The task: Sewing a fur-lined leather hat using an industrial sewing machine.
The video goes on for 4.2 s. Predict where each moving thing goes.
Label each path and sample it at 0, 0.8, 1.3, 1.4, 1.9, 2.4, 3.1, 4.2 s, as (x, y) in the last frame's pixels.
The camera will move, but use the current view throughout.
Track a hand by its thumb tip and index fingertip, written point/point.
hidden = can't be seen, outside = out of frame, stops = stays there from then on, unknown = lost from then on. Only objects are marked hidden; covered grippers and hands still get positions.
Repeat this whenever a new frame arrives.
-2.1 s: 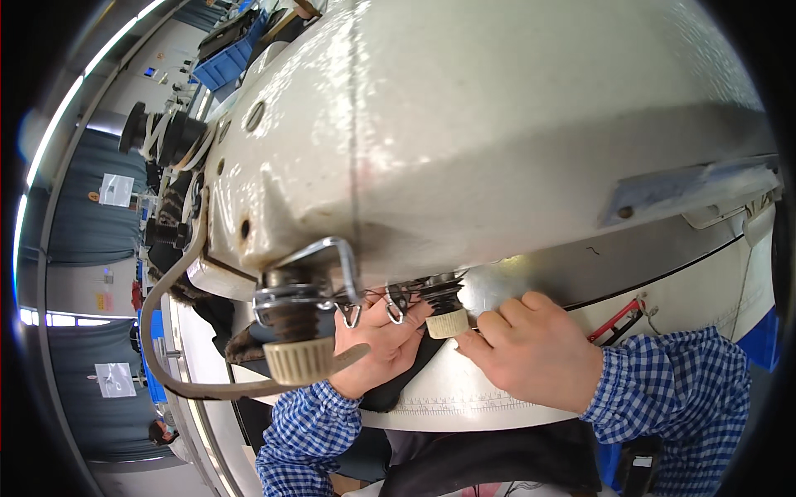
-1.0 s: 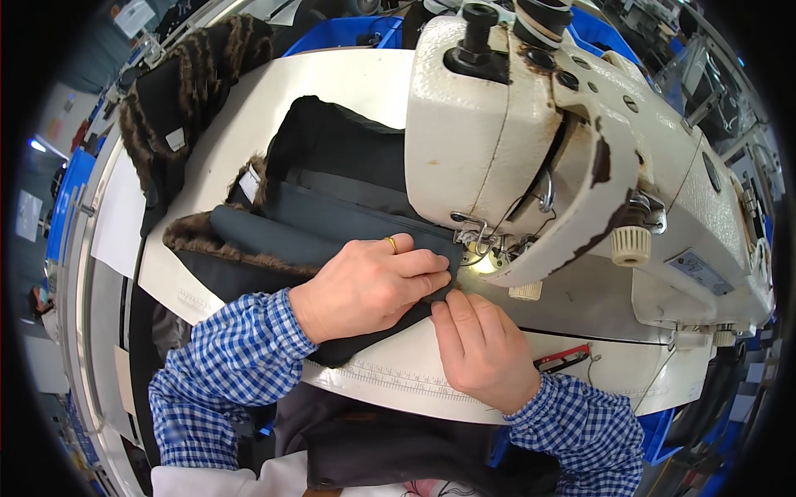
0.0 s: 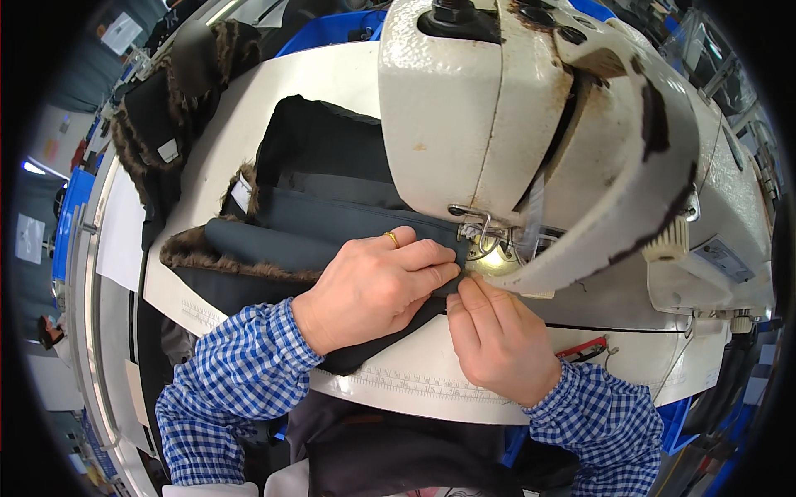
dark fur-lined leather hat: (326, 226) (324, 237) (272, 248) (287, 245) (312, 229) (291, 220) (303, 230) (303, 224)
left hand: (425, 288)/(452, 268) (401, 284)/(430, 267) (392, 299)/(407, 283) (402, 287)/(414, 279) (425, 289)/(453, 264) (417, 268)/(446, 253) (411, 270)/(437, 251) (393, 254)/(443, 240)
right hand: (461, 314)/(467, 305) (455, 325)/(470, 323) (451, 328)/(462, 321) (447, 328)/(461, 319) (468, 317)/(465, 296) (463, 308)/(470, 299) (455, 312)/(465, 289) (488, 264)/(482, 235)

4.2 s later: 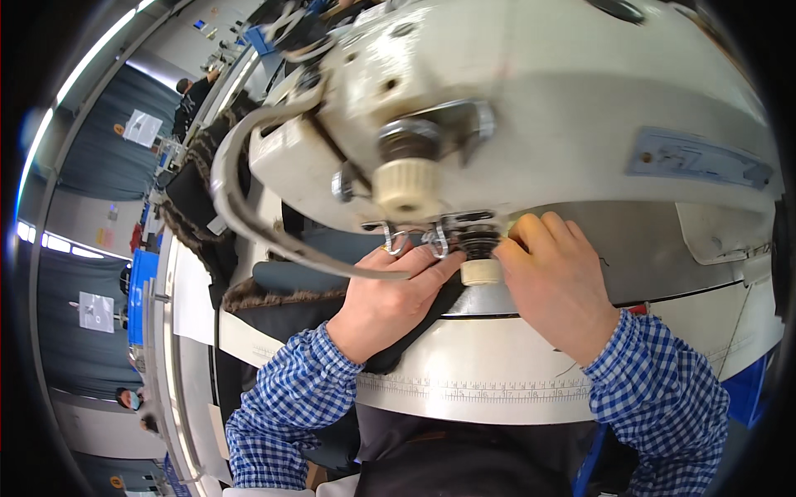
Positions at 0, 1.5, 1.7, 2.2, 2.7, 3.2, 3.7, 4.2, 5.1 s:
dark fur-lined leather hat: (333, 267) (327, 266) (325, 267) (321, 278) (337, 262) (345, 264) (335, 271) (337, 263) (314, 277)
left hand: (424, 277)/(463, 254) (417, 282)/(443, 261) (418, 283)/(440, 259) (423, 280)/(443, 261) (440, 288)/(457, 271) (449, 283)/(464, 263) (436, 284)/(461, 261) (437, 285)/(458, 264) (402, 287)/(439, 263)
right hand: (511, 266)/(498, 239) (509, 251)/(495, 238) (513, 254)/(493, 239) (509, 266)/(511, 259) (523, 281)/(502, 266) (518, 282)/(494, 266) (522, 281)/(495, 260) (522, 280)/(496, 261) (504, 294)/(483, 271)

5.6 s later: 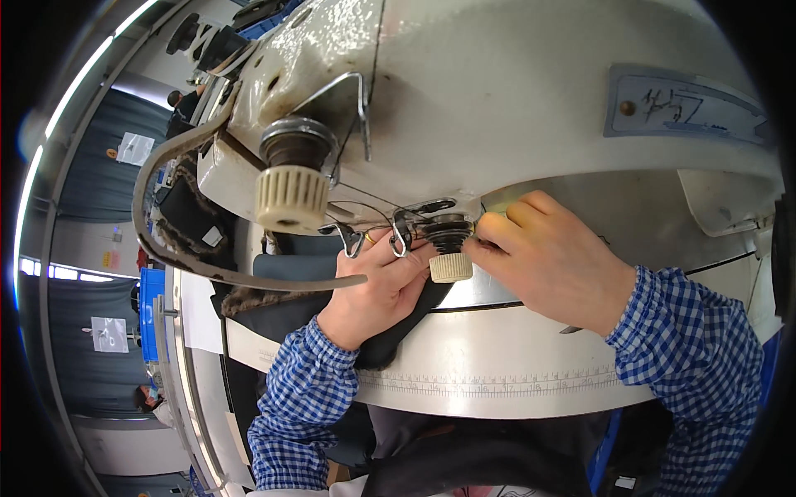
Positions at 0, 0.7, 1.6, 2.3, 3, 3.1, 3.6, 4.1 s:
dark fur-lined leather hat: (317, 267) (341, 254) (338, 282) (337, 283) (333, 288) (331, 289) (332, 300) (338, 303)
left hand: (422, 269)/(435, 252) (449, 264)/(462, 248) (411, 334)/(423, 303) (414, 331)/(425, 304) (397, 357)/(408, 343) (395, 373)/(410, 352) (403, 379)/(415, 362) (405, 383)/(412, 370)
right hand: (509, 268)/(483, 245) (527, 262)/(513, 249) (547, 254)/(512, 239) (548, 244)/(517, 230) (430, 286)/(427, 310) (426, 293)/(432, 317) (419, 280)/(429, 306) (421, 286)/(452, 304)

